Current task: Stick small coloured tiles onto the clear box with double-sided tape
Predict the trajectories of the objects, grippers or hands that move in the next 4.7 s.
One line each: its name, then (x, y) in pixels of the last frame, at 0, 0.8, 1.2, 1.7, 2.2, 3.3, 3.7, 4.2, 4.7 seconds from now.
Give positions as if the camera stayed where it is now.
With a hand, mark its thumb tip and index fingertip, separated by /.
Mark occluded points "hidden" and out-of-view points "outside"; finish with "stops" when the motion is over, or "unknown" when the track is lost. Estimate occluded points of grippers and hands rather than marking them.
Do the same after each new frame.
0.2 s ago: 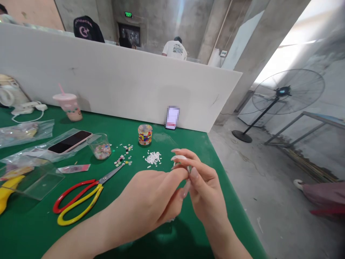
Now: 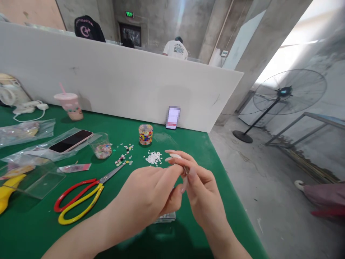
small dark green tile: (185, 170) (180, 172) (181, 174) (182, 175) (184, 178) (183, 178) stops
left hand: (177, 178)/(179, 185) (171, 178)/(175, 186) (170, 184)/(175, 194) (174, 186)/(180, 192) (172, 187)/(175, 197) (173, 185)/(172, 200) (171, 187)/(171, 199) (171, 188)/(168, 202) (171, 186)/(172, 199)
right hand: (187, 169)/(174, 161) (190, 176)/(172, 161) (184, 174)/(169, 170) (186, 176)/(169, 175) (186, 175)/(167, 170) (183, 174)/(168, 166) (181, 175)/(169, 166) stops

